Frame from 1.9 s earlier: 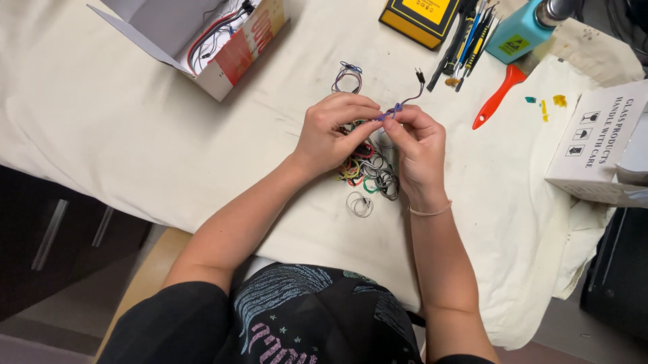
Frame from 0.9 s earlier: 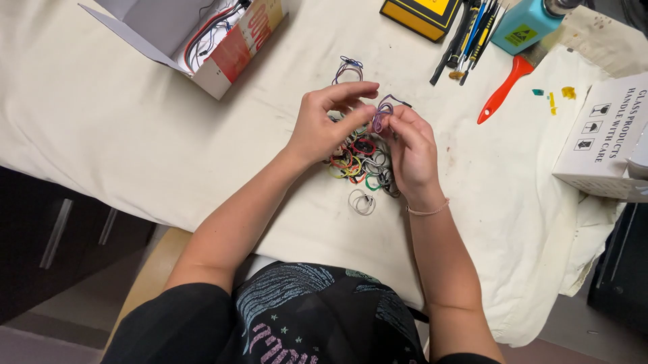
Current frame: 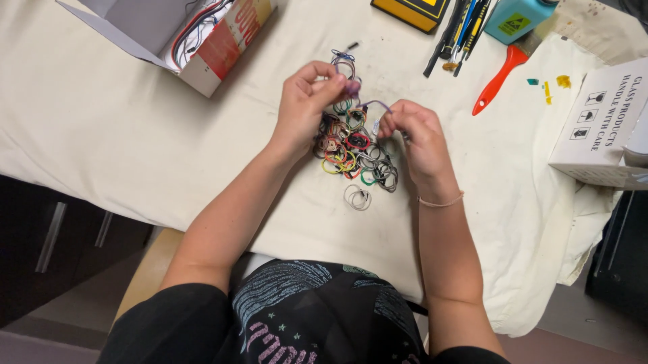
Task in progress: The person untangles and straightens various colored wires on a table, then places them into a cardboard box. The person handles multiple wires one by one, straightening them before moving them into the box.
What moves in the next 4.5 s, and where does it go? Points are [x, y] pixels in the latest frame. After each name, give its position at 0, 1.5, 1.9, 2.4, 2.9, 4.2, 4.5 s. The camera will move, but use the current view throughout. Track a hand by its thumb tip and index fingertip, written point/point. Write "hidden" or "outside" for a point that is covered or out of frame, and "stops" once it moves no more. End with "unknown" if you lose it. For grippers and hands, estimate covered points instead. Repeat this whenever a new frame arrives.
purple jumper wire: [359, 98] [376, 104] [379, 108] [374, 115] [357, 93] [362, 85] [389, 89]
left hand: [347, 82]/[347, 83] [365, 108]/[366, 100] [364, 112]/[370, 111] [369, 116]/[374, 107] [342, 79]/[344, 77] [241, 32]/[257, 80] [355, 100]/[346, 70]
right hand: [391, 115]/[390, 130] [398, 107]/[376, 120] [392, 104]/[377, 117] [387, 112]/[378, 112] [397, 109]/[394, 106] [433, 92]/[432, 98] [441, 84]/[441, 89]

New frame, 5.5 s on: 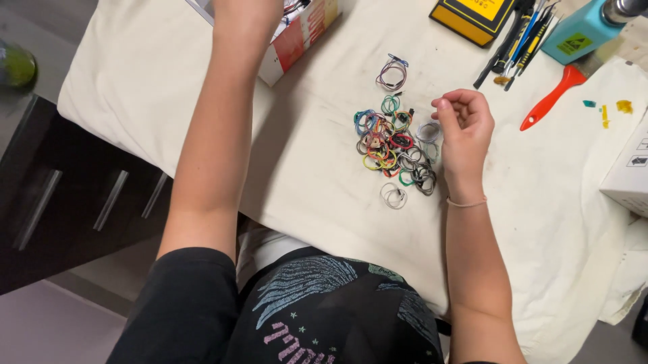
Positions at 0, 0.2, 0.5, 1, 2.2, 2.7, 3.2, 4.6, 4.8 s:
blue and brown jumper wire: [392, 74] [392, 74] [397, 71] [410, 100] [414, 85] [429, 92] [436, 101] [440, 88] [481, 74]
right hand: [441, 101]/[446, 96] [443, 102]/[449, 95] [441, 101]/[443, 98] [425, 105]/[427, 96] [448, 99]/[443, 101] [481, 94]/[474, 98] [490, 100]/[488, 115] [498, 99]/[495, 107] [606, 96]/[592, 99]

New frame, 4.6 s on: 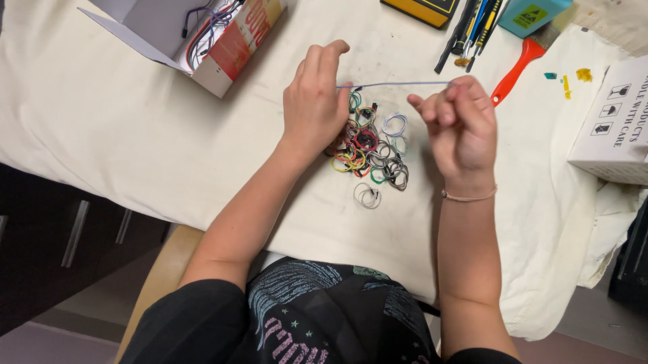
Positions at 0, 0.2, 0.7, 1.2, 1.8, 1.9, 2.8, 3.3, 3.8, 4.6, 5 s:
blue and brown jumper wire: [397, 84] [438, 65] [454, 61] [406, 140] [448, 120] [449, 121] [401, 96] [389, 104] [447, 97] [431, 53] [469, 100]
left hand: [346, 87]/[340, 52] [340, 57]/[340, 56] [334, 61]/[330, 69] [343, 93]/[352, 98] [351, 75]/[354, 79] [353, 78]/[354, 88] [359, 78]/[356, 82] [291, 37]/[300, 59] [314, 43]/[317, 63] [405, 137]/[412, 139] [389, 114]/[380, 138]
right hand: [458, 89]/[457, 97] [567, 73]/[553, 78] [641, 105]/[627, 100] [415, 113]/[445, 75] [394, 109]/[401, 135] [398, 108]/[404, 135] [415, 104]/[414, 130] [423, 117]/[418, 140] [501, 90]/[490, 112] [458, 89]/[452, 97] [561, 85]/[569, 82]

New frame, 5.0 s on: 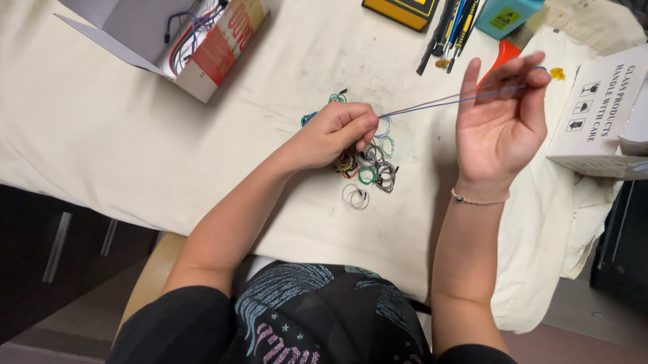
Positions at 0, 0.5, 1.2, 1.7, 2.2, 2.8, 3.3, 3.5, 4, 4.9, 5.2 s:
blue and brown jumper wire: [451, 99] [292, 78] [232, 19] hidden hidden hidden hidden hidden hidden hidden hidden
gray jumper wire: hidden hidden hidden [361, 128] [380, 99] [377, 97] [375, 93] [380, 96] [369, 75] [385, 90] [383, 99]
open red and white cardboard box: [189, 40] [189, 40] [189, 40] [212, 49] [179, 48] stops
left hand: [375, 114]/[367, 139] outside/[224, 27] [223, 12]/[232, 20] [269, 35]/[247, 23] [320, 31]/outside [370, 96]/[376, 87] [362, 95]/[372, 84] [365, 100]/[379, 91] [316, 53]/[318, 44] [373, 105]/[378, 95] [375, 110]/[382, 102]
right hand: [537, 83]/[544, 79] [381, 112]/[358, 105] [396, 102]/[383, 103] [359, 134]/[363, 129] [384, 98]/[391, 100] [385, 96]/[384, 93] [381, 101]/[382, 100] [381, 100]/[388, 93] [419, 82]/[419, 81] [376, 98]/[378, 93] [374, 102]/[384, 101]

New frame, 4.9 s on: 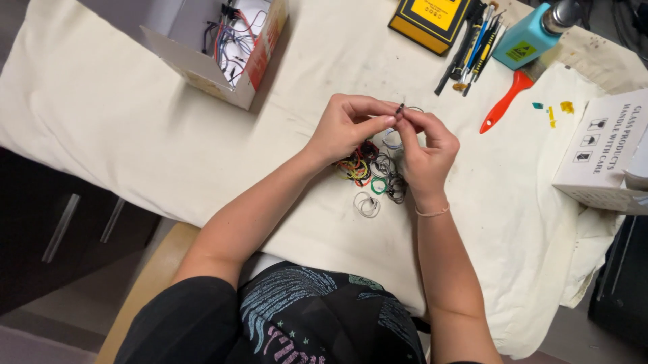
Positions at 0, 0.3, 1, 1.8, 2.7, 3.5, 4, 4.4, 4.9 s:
white and blue coiled wire: [393, 140] [393, 140] [395, 138] [406, 115] [393, 114] [397, 112] [390, 128] [389, 133] [395, 142]
left hand: [394, 122]/[400, 113] [396, 127]/[403, 120] [233, 11]/[234, 12] [400, 123]/[399, 107] [388, 107]/[396, 96] [391, 118]/[390, 106] [391, 120]/[398, 118] [391, 124]/[396, 125] [397, 129]/[403, 131]
right hand: [397, 116]/[400, 112] [394, 120]/[403, 119] [402, 134]/[400, 124] [412, 113]/[420, 114] [393, 122]/[404, 126] [407, 114]/[420, 109] [403, 117]/[400, 112] [401, 126]/[399, 120] [410, 134]/[405, 137]

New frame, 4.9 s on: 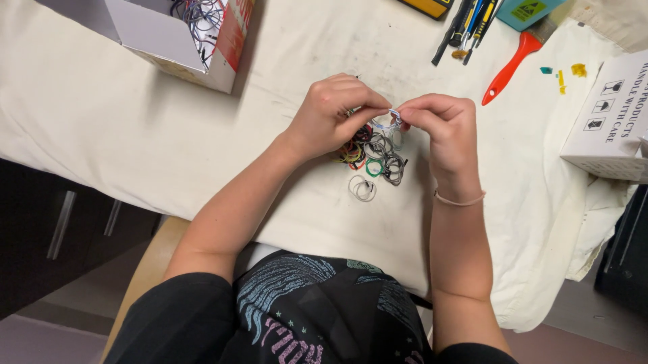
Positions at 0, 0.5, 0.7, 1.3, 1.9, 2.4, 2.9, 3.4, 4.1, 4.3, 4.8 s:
white and blue coiled wire: [387, 120] [388, 115] [383, 102] [387, 109] [383, 106] [380, 103] [380, 95] [371, 81] [383, 98] [382, 113] [371, 89]
left hand: [386, 107]/[393, 109] [386, 103]/[390, 106] [375, 94]/[379, 96] [380, 95]/[383, 97] [383, 90]/[386, 92] [375, 89]/[376, 91] [371, 92]/[368, 97] [364, 73]/[368, 75] [384, 91]/[394, 86] [382, 103]/[388, 102] [363, 84]/[370, 78]
right hand: [402, 111]/[397, 115] [402, 102]/[395, 101] [400, 91]/[395, 85] [381, 116]/[392, 108] [397, 96]/[386, 103] [390, 92]/[379, 101] [389, 95]/[393, 93] [414, 97]/[413, 97] [428, 81]/[426, 77] [394, 91]/[391, 89] [381, 94]/[381, 99]

